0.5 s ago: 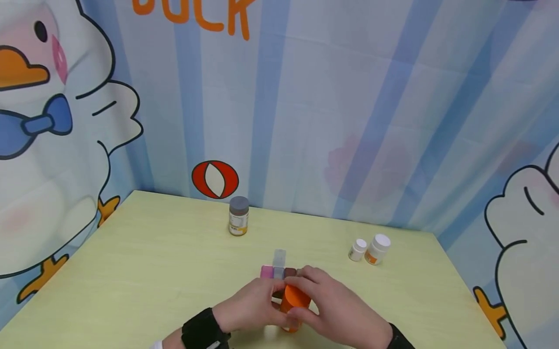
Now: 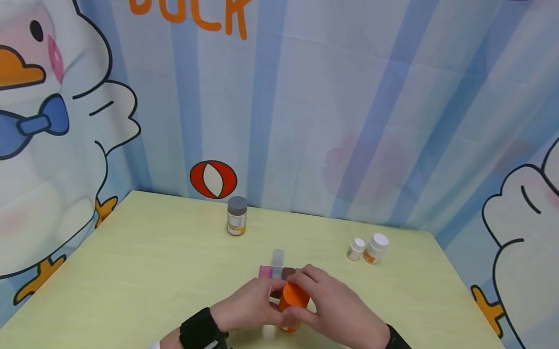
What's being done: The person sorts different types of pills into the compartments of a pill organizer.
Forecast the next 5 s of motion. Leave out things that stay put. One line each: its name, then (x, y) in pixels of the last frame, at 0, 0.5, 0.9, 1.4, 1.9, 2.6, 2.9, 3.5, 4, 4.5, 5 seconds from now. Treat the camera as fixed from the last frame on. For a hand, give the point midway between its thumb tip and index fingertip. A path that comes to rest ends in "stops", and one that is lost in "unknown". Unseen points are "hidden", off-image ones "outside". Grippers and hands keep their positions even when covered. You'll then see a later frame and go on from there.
orange bottle cap: (296, 295) (296, 293) (296, 292) (296, 292) (295, 292) (296, 292) (294, 294) (295, 294) (296, 293) (296, 291) (324, 264)
right hand: (283, 290) (285, 287) (283, 286) (283, 287) (282, 289) (283, 285) (283, 289) (283, 287) (284, 286) (287, 288) (313, 258)

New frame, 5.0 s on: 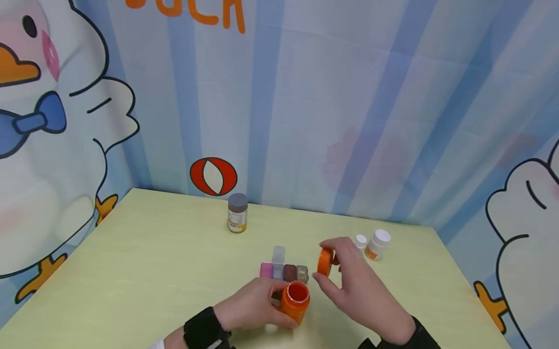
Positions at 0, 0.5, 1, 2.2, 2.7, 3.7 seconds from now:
orange pill bottle: (294, 305) (294, 305) (295, 305) (294, 306) (305, 270) (297, 269)
orange bottle cap: (325, 262) (351, 290) stops
left hand: (297, 300) (298, 301) (298, 301) (270, 262) stops
right hand: (314, 256) (340, 278) (339, 280) (293, 294) (301, 263) (294, 263)

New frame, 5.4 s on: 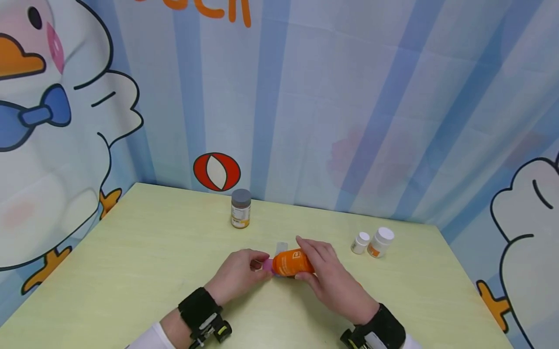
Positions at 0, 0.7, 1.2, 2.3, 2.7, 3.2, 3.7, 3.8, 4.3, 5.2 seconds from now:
orange pill bottle: (294, 263) (300, 265) (305, 266) (293, 308) stops
orange bottle cap: (354, 290) (354, 290) (354, 290) (354, 290) (353, 289) (353, 288) (319, 285) (312, 287) (299, 291) (301, 290)
left hand: (272, 258) (272, 259) (272, 259) (272, 258) (285, 250) (299, 297) stops
right hand: (295, 252) (304, 258) (307, 266) (291, 302) (316, 277) (340, 284) (308, 281) (300, 281) (289, 289) (292, 288)

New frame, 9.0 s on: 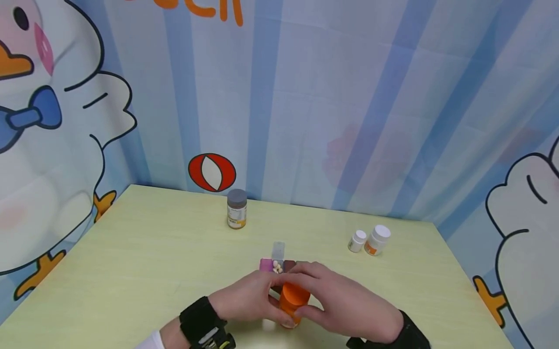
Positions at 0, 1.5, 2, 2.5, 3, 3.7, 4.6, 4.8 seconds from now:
orange pill bottle: (293, 307) (298, 302) (334, 234) (340, 235) stops
orange bottle cap: (296, 291) (302, 284) (342, 217) (345, 221) stops
left hand: (296, 293) (293, 298) (291, 299) (291, 298) (289, 288) (266, 258) stops
right hand: (285, 289) (291, 279) (330, 215) (334, 216) (331, 216) (281, 244) (277, 262) (277, 261)

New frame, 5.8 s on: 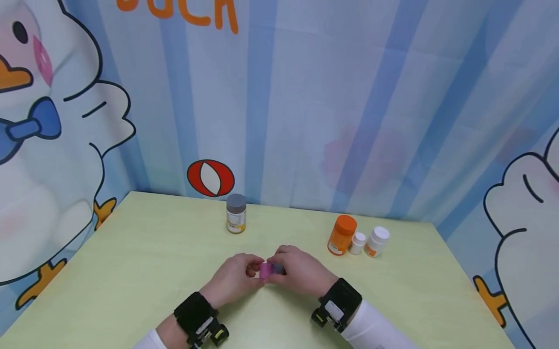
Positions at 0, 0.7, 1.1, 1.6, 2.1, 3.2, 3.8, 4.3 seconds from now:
multicolored pill organizer: (276, 270) (266, 270) (265, 269) (265, 269) (271, 272) (276, 273) stops
left hand: (266, 265) (266, 263) (266, 265) (266, 266) (266, 267) (265, 268) (263, 267) (238, 214)
right hand: (267, 266) (268, 266) (269, 266) (272, 266) (270, 261) (271, 255) (292, 263) (290, 270)

